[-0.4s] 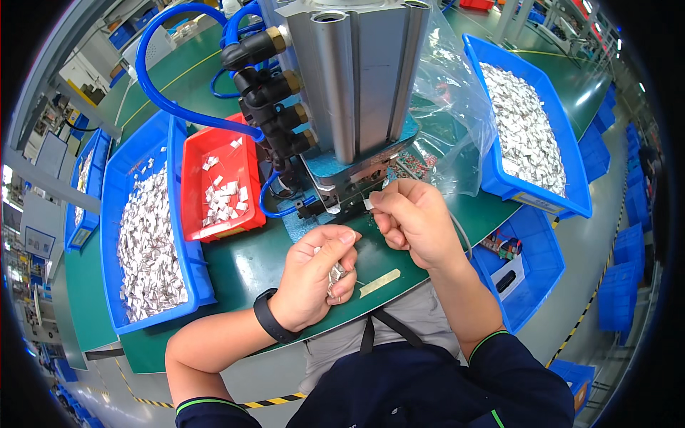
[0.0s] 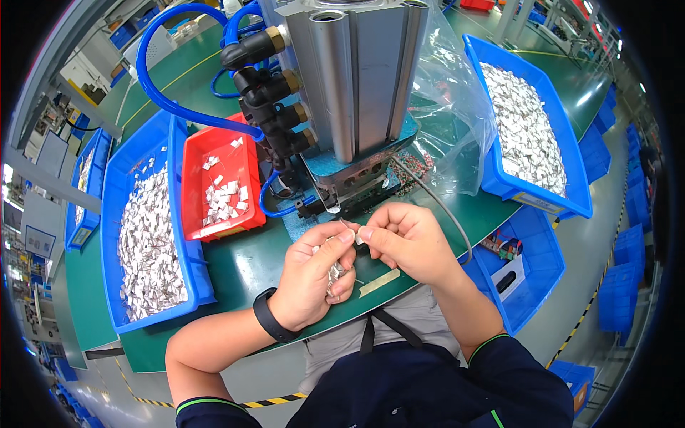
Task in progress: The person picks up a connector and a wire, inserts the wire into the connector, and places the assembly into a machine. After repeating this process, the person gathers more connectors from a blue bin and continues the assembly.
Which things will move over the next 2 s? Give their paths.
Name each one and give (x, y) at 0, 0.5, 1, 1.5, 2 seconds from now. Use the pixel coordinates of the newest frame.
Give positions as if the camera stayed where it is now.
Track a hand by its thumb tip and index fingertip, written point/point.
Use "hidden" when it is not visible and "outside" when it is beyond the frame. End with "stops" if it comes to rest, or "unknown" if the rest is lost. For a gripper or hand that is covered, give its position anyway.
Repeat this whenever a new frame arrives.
small white connector: hidden hidden hidden (354, 234) (364, 265)
left hand: (344, 234)/(354, 230) (323, 221)/(355, 222) (325, 220)/(357, 215) (345, 235)/(358, 235) (351, 244)/(356, 240)
right hand: (365, 230)/(366, 236) (372, 228)/(363, 231) (342, 243)/(339, 241) (368, 233)/(367, 234) (368, 249)/(371, 261)

